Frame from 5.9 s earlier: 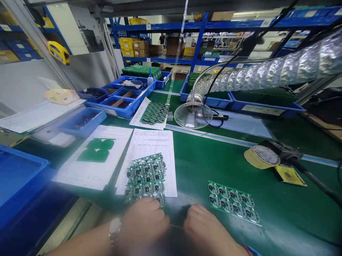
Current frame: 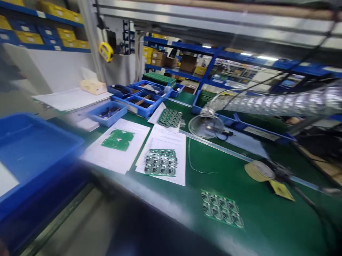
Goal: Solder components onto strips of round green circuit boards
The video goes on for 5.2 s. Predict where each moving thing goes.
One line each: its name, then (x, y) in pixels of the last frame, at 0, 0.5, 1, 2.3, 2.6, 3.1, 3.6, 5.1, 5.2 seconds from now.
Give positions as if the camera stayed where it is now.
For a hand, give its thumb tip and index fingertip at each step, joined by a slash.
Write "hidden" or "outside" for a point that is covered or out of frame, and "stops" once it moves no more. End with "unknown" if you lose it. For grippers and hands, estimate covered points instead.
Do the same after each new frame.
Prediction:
black soldering iron: (293, 184) (293, 184) (293, 184) (323, 235) outside (340, 253) outside outside outside
thin silver solder wire: (189, 153) (189, 153) (189, 153) (211, 227) (194, 124) (193, 138) (214, 167) (207, 167) (207, 167)

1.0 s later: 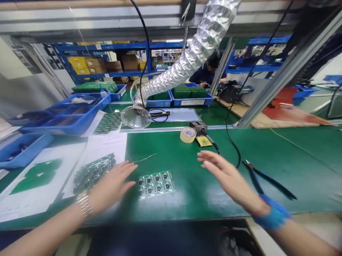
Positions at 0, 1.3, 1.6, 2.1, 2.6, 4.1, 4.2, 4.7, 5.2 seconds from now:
black soldering iron: (209, 139) (219, 160) (238, 159) (228, 167) (213, 222) (207, 219) stops
thin silver solder wire: (136, 161) (147, 205) (113, 122) (114, 134) (143, 151) (139, 154) stops

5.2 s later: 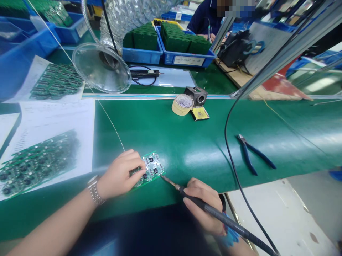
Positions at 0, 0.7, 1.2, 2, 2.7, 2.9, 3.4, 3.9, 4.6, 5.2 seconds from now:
black soldering iron: (203, 205) (205, 204) (200, 205) (207, 201) (205, 204) (204, 203) (203, 203) (194, 208) stops
thin silver solder wire: (116, 130) (115, 131) (117, 132) (88, 142) (91, 148) (91, 148) (91, 142) (96, 141) (97, 142) (94, 142)
left hand: (144, 168)/(144, 174) (143, 168)/(142, 173) (144, 170)/(144, 175) (127, 171)/(131, 172) (129, 185)/(131, 189) (130, 182)/(131, 187) (127, 174)/(128, 176) (131, 173)/(130, 176) stops
right hand: (188, 200)/(184, 195) (190, 199)/(187, 195) (186, 199)/(182, 196) (193, 198)/(192, 194) (190, 198)/(189, 196) (188, 198)/(187, 195) (188, 200)/(186, 197) (179, 204)/(176, 201) (176, 203)/(173, 200) (178, 205)/(174, 204)

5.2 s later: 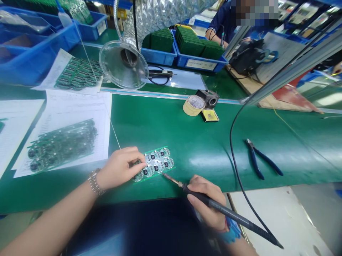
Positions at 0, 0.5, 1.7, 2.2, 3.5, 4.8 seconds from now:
black soldering iron: (205, 199) (200, 198) (192, 205) (190, 202) (187, 202) (176, 206)
thin silver solder wire: (114, 131) (117, 133) (111, 138) (111, 138) (114, 138) (89, 141)
left hand: (145, 163)/(144, 166) (146, 165)/(145, 168) (136, 172)/(136, 176) (136, 172)/(135, 176) (137, 174)/(137, 178) (121, 177)/(120, 181)
right hand: (191, 196)/(189, 193) (186, 194)/(183, 191) (178, 200)/(174, 197) (177, 198)/(173, 196) (174, 198)/(170, 196) (165, 202)/(159, 201)

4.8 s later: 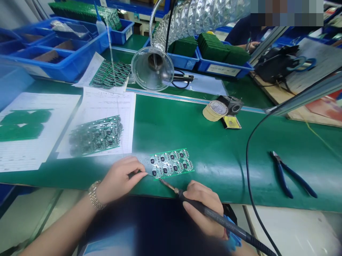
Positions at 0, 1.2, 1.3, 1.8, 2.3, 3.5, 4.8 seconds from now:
green circuit board strip with black chips: (171, 163) (171, 163) (171, 163) (171, 163) (171, 163) (172, 172) (172, 172)
black soldering iron: (201, 208) (199, 207) (199, 207) (200, 206) (217, 196) (192, 170) (203, 173)
thin silver solder wire: (120, 135) (122, 137) (122, 137) (122, 137) (119, 128) (133, 137) (138, 117)
left hand: (145, 172)/(144, 176) (146, 173)/(144, 177) (146, 173)/(144, 177) (146, 171)/(146, 175) (143, 157)/(144, 159) (162, 189)/(163, 196) (159, 144)/(156, 147)
right hand: (189, 203)/(184, 200) (185, 202)/(181, 199) (185, 202)/(181, 199) (188, 202)/(183, 199) (202, 190)/(202, 183) (185, 162)/(180, 156) (193, 169)/(188, 165)

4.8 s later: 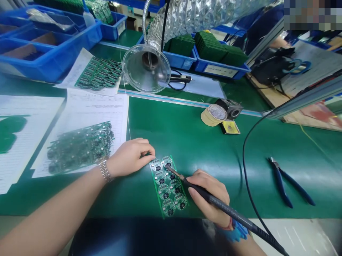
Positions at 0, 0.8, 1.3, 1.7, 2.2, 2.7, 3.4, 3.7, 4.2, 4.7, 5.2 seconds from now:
black soldering iron: (204, 193) (199, 189) (198, 189) (202, 190) (201, 190) (207, 195) (209, 218) (207, 216) (205, 213) (209, 216) (208, 215)
thin silver solder wire: (129, 126) (130, 125) (131, 126) (132, 127) (133, 128) (117, 122) (120, 133) (123, 135) (125, 137) stops
left hand: (154, 156)/(151, 159) (154, 157)/(152, 160) (154, 156)/(152, 160) (155, 159)/(153, 163) (157, 160)/(154, 164) (153, 149)/(153, 152) (153, 168)/(152, 171) (152, 169)/(152, 173) (154, 169)/(155, 173) (154, 172)/(154, 177) (156, 173)/(156, 178)
right hand: (192, 187)/(187, 183) (187, 185)/(182, 180) (187, 186)/(182, 180) (191, 186)/(184, 182) (189, 187)/(183, 182) (195, 191)/(189, 186) (196, 209)/(193, 205) (194, 207)/(190, 203) (193, 205)/(190, 201) (197, 209)/(195, 205) (195, 208)/(192, 204)

